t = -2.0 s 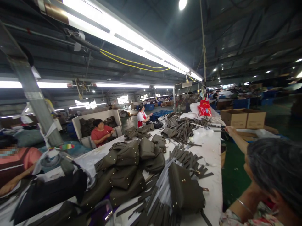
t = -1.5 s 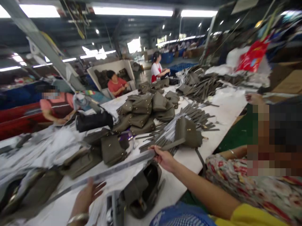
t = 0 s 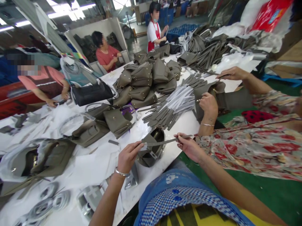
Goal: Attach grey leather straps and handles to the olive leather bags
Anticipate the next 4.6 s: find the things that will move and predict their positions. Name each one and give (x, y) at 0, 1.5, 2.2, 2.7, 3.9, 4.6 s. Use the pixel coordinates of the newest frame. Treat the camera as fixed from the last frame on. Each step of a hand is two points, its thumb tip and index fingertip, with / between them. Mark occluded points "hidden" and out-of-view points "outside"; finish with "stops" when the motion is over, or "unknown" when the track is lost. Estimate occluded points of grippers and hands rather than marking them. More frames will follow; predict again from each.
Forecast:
grey leather strap in plastic wrap: (159, 144) (159, 141) (155, 139) (152, 133) (159, 125) (160, 132)
left hand: (137, 150)/(144, 144) (148, 143)/(144, 151) (149, 147)/(148, 140) (149, 140)/(147, 136) (157, 128)/(157, 134) (158, 130)/(158, 136)
right hand: (179, 137)/(178, 135) (170, 134)/(167, 134) (169, 130)/(167, 129) (166, 124)/(164, 123) (164, 122)/(160, 120) (164, 136)/(158, 132)

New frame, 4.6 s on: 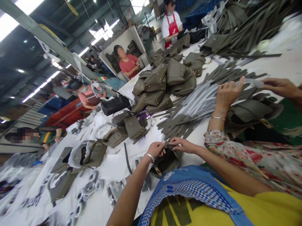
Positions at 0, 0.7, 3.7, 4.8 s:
olive leather bag: (166, 161) (165, 163) (161, 149) (162, 162)
left hand: (166, 143)/(167, 149) (166, 149)/(166, 157) (163, 150)/(165, 154) (164, 150)/(162, 151)
right hand: (173, 149)/(168, 144) (170, 153)/(166, 148) (168, 152)/(164, 148) (167, 152)/(165, 148)

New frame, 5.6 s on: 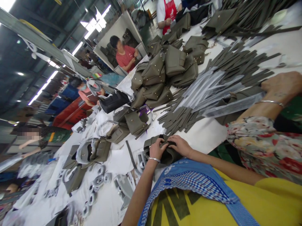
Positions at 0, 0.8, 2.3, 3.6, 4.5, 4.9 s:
olive leather bag: (163, 153) (162, 151) (157, 155) (158, 153) (157, 149) (160, 152)
grey leather strap in plastic wrap: (168, 143) (168, 144) (167, 153) (168, 153) (168, 148) (173, 152)
left hand: (167, 145)/(164, 141) (171, 148)/(169, 143) (167, 157)/(168, 154) (167, 158)/(166, 157) (163, 153)/(162, 152) (170, 157)/(169, 155)
right hand: (170, 146)/(167, 141) (171, 145)/(170, 146) (170, 154)/(170, 154) (172, 152)/(173, 151) (200, 157)/(201, 156) (189, 158)/(193, 147)

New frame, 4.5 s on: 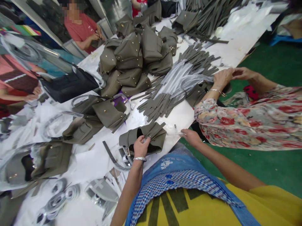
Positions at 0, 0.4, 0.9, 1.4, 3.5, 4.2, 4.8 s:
olive leather bag: (144, 136) (146, 139) (144, 141) (144, 142) (127, 176) (143, 151) (147, 150)
grey leather strap in plastic wrap: (155, 133) (159, 136) (157, 136) (156, 138) (120, 151) (182, 128) (183, 129)
small white-handled tool: (176, 134) (182, 129) (165, 137) (160, 141) hidden hidden hidden
left hand: (151, 138)/(149, 138) (157, 141)/(156, 140) stops
right hand: (181, 136)/(181, 135) (177, 137)/(177, 127) (162, 142)/(161, 141) (159, 143)/(159, 143) (135, 144)/(123, 132) (145, 147)/(151, 152) (143, 133)/(143, 138)

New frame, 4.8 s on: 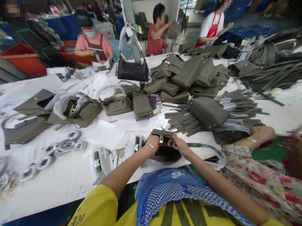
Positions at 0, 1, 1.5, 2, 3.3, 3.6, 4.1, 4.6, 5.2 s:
grey leather strap in plastic wrap: (215, 152) (213, 151) (215, 151) (198, 148) (171, 137) (169, 137) (169, 136) (170, 136) (168, 142)
left hand: (161, 143)/(162, 142) (152, 142)/(154, 134) (162, 143)/(164, 138) unknown
right hand: (172, 134)/(167, 138) (165, 142)/(162, 142) (159, 139)/(159, 128) (158, 127)/(149, 126) (175, 129)/(175, 129) (174, 130)/(173, 129) (171, 133)/(168, 132) (183, 124)/(181, 122) (175, 135)/(180, 142)

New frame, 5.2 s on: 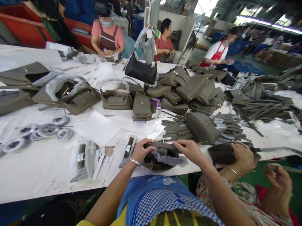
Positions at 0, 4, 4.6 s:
grey leather strap in plastic wrap: (165, 149) (160, 160) (158, 162)
left hand: (155, 147)/(155, 142) (151, 152)/(153, 146) (152, 151)/(150, 146)
right hand: (174, 144)/(178, 152) (157, 142)/(157, 147) (154, 147)/(154, 146)

